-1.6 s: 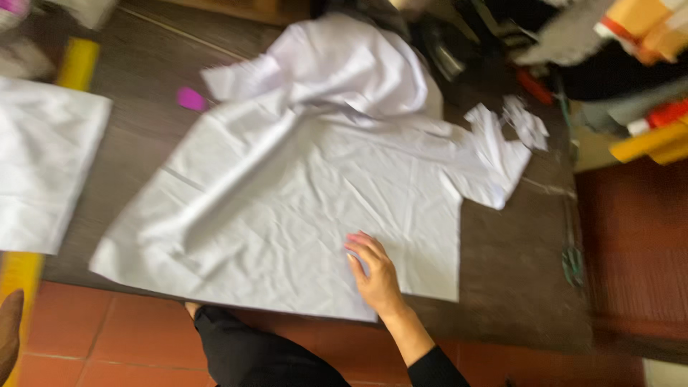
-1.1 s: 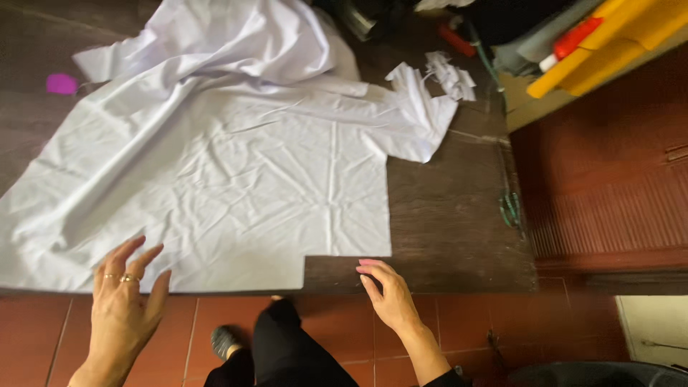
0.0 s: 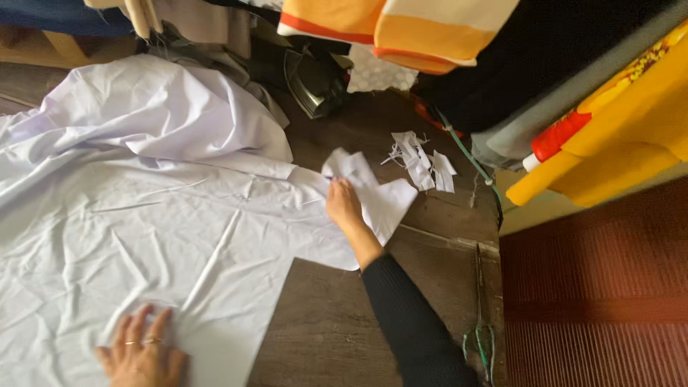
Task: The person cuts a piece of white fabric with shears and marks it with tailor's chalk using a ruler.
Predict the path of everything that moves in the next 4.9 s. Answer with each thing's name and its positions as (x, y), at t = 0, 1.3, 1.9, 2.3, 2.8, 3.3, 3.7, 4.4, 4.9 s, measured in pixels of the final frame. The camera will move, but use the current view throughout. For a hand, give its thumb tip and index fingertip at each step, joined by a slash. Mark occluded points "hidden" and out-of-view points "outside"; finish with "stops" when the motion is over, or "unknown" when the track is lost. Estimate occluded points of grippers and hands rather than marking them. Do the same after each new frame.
large white fabric piece: (151, 204) (172, 235) (100, 235) (132, 232) (117, 247) (120, 226) stops
left hand: (178, 354)/(162, 310) (161, 223)/(171, 210) (66, 282)/(43, 244) outside/(151, 347) (163, 374)/(154, 340) (261, 291)/(262, 254) (178, 269)/(161, 235) outside outside
right hand: (333, 185)/(331, 187) (444, 346)/(440, 338) (414, 308)/(408, 297) (414, 313)/(410, 306) (432, 335)/(430, 324) (321, 310)/(331, 280) (405, 332)/(420, 306) (283, 248)/(283, 237) outside

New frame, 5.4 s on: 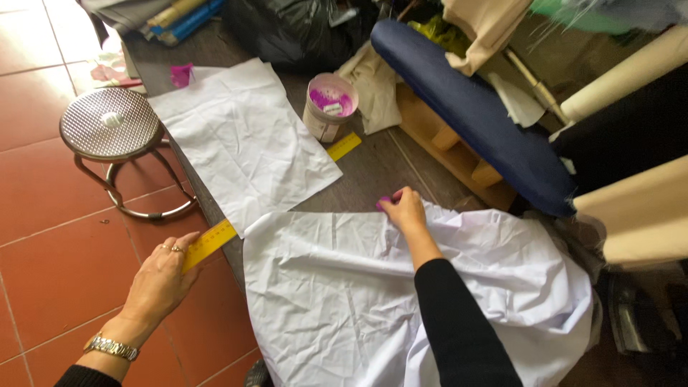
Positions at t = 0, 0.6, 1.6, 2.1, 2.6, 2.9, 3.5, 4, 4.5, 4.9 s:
yellow ruler: (224, 232) (314, 220) outside outside outside outside outside outside outside outside
purple tailor's chalk: (387, 201) (445, 227) outside outside outside outside outside outside outside outside
left hand: (201, 271)/(196, 234) (203, 280)/(221, 244) outside outside outside outside outside outside outside outside
right hand: (380, 202)/(394, 199) (448, 227)/(453, 222) outside outside outside outside outside outside outside outside

